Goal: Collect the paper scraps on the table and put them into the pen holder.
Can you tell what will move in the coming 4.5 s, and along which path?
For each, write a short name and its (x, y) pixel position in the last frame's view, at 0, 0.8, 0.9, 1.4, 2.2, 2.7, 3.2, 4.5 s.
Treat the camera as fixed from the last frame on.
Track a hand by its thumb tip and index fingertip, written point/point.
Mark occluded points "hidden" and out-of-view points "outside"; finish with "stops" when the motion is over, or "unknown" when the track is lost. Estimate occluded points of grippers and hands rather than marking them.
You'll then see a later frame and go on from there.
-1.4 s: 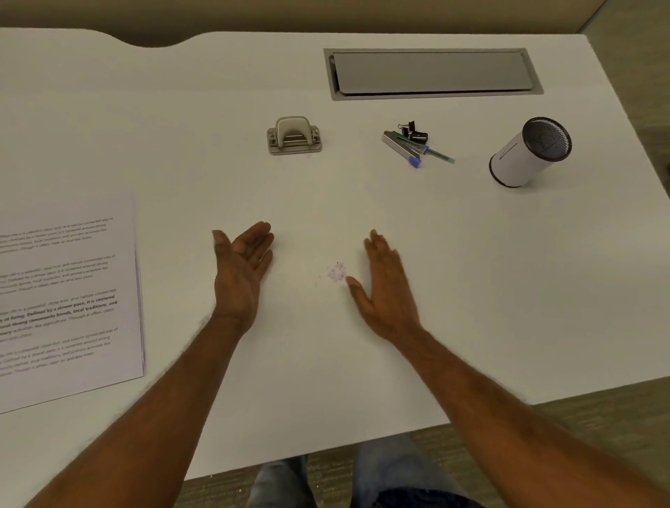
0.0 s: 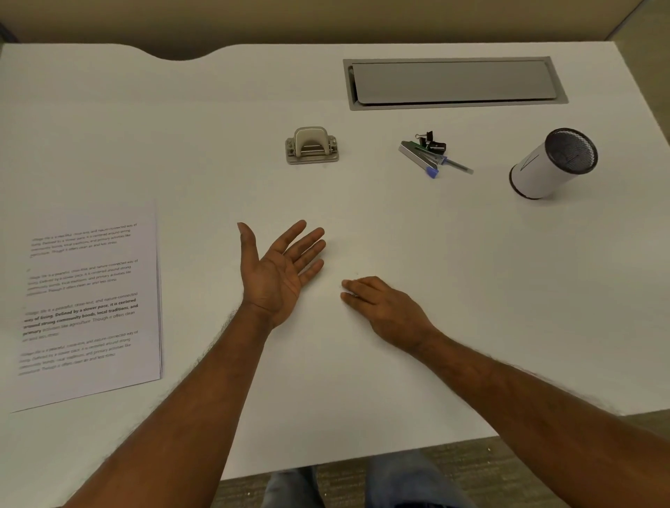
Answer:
small white paper scraps: hidden (329, 270) (317, 266) (310, 262) (311, 254) (318, 245) (323, 237) (468, 181)
left hand: (244, 226)/(305, 225) (275, 229)/(327, 226) (285, 228)/(334, 224) (300, 229)/(336, 213) (303, 218)/(342, 204) (288, 200)/(346, 193) (297, 195)/(357, 187) (471, 115)/(520, 133)
right hand: (364, 304)/(348, 291) (331, 265)/(323, 257) (323, 262)/(312, 253) (315, 251)/(305, 244) (322, 246)/(320, 239) (308, 273)/(314, 234) (333, 234)/(331, 214) (582, 143)/(545, 152)

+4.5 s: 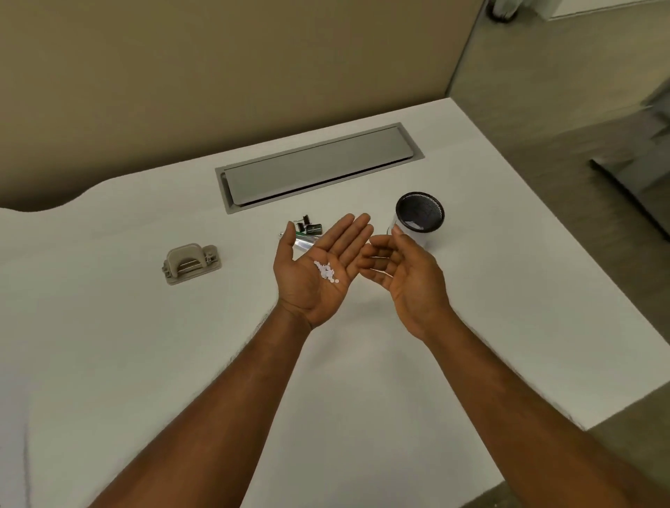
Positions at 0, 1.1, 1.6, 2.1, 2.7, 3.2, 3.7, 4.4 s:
small white paper scraps: (326, 271) (422, 218) (422, 218) (422, 218) hidden hidden hidden hidden
left hand: (298, 222)/(354, 221) (431, 143)/(442, 144) (408, 122)/(446, 146) (319, 184)/(366, 199) (235, 358)/(232, 337) (228, 423)/(199, 374) (270, 451)/(246, 379) (235, 462)/(201, 383)
right hand: (394, 228)/(369, 241) (464, 170)/(444, 159) (439, 212)/(436, 192) (429, 237)/(435, 206) (307, 366)/(303, 329) (250, 428)/(254, 371) (275, 423)/(296, 357) (248, 431)/(264, 366)

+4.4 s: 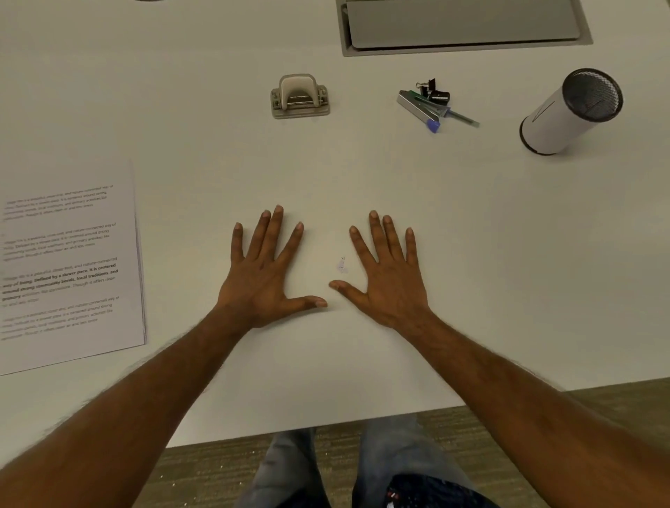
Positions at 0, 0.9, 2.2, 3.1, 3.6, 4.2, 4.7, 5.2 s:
small white paper scraps: (342, 265) (342, 265) hidden hidden (326, 249) (348, 213) (421, 186) (518, 123)
left hand: (324, 299)/(298, 222) (346, 317)/(325, 243) (338, 293)/(316, 227) (293, 227)/(295, 205) (291, 200)/(353, 209) (331, 156)/(392, 147) (420, 121)/(482, 120) (550, 35)/(590, 53)
right hand: (335, 278)/(358, 226) (370, 244)/(378, 212) (356, 290)/(341, 272) (349, 269)/(346, 267) (327, 247)/(325, 237) (371, 195)/(367, 191) (471, 154)/(462, 134) (616, 82)/(615, 51)

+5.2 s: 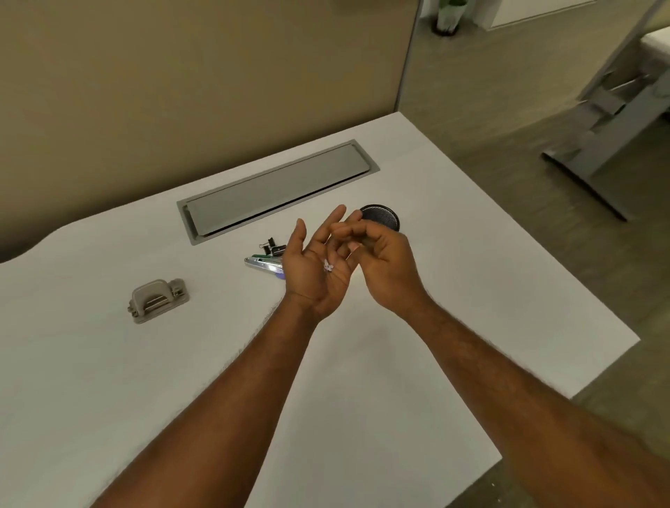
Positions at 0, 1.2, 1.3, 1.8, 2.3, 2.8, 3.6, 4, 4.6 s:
left hand: (302, 223)/(341, 217) (360, 127)/(392, 140) (360, 126)/(391, 137) (370, 127)/(401, 141) (334, 149)/(365, 167) (217, 261)/(264, 265) (191, 491)/(154, 433) (193, 494)/(162, 434) (225, 492)/(204, 426)
right hand: (353, 244)/(337, 231) (389, 198)/(377, 183) (392, 200)/(382, 190) (391, 206)/(386, 186) (399, 204)/(390, 193) (385, 242)/(355, 250) (260, 455)/(281, 389) (232, 479)/(252, 410) (231, 481)/(255, 406)

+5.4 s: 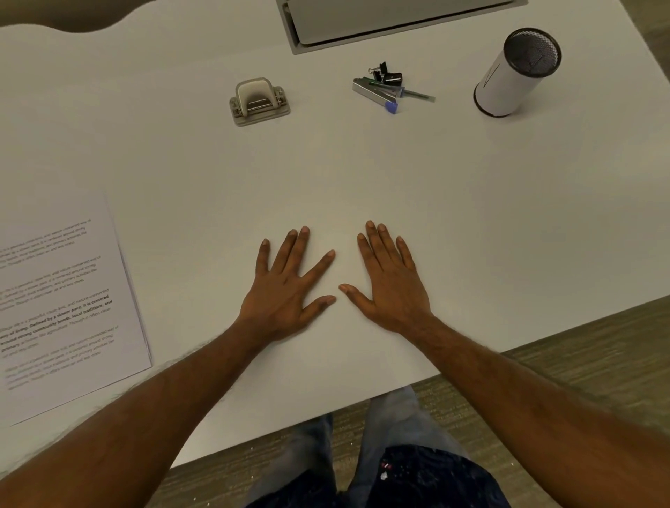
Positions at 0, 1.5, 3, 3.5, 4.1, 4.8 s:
left hand: (332, 294)/(329, 248) (302, 244)/(301, 247) (511, 47)/(520, 44) (541, 12)/(538, 34) (531, 28)/(539, 27) (448, 44)/(484, 64)
right hand: (345, 281)/(366, 233) (327, 254)/(331, 256) (521, 44)/(519, 45) (566, 18)/(551, 32) (563, 35)/(555, 28) (520, 89)/(511, 72)

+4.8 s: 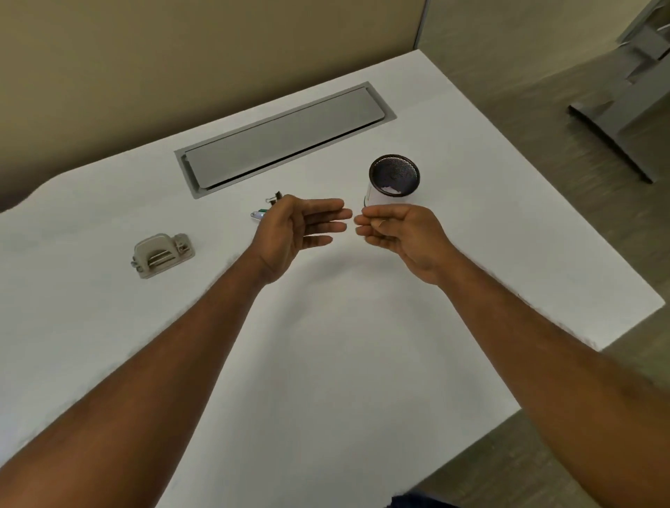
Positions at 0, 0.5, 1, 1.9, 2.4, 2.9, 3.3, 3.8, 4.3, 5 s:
left hand: (298, 205)/(339, 209) (208, 356)/(227, 326) (206, 433)/(179, 381) (202, 452)/(162, 395) (221, 441)/(196, 387) (227, 419)/(230, 388) (228, 401)/(228, 391) (228, 398)/(230, 399) (180, 394)/(184, 400) (166, 393)/(157, 401)
right hand: (375, 224)/(363, 213) (294, 345)/(277, 322) (261, 396)/(254, 350) (227, 443)/(246, 369) (249, 418)/(262, 363) (258, 408)/(258, 366) (257, 402)/(255, 370) (257, 402)/(250, 374) (234, 412)/(236, 390) (220, 403)/(222, 402)

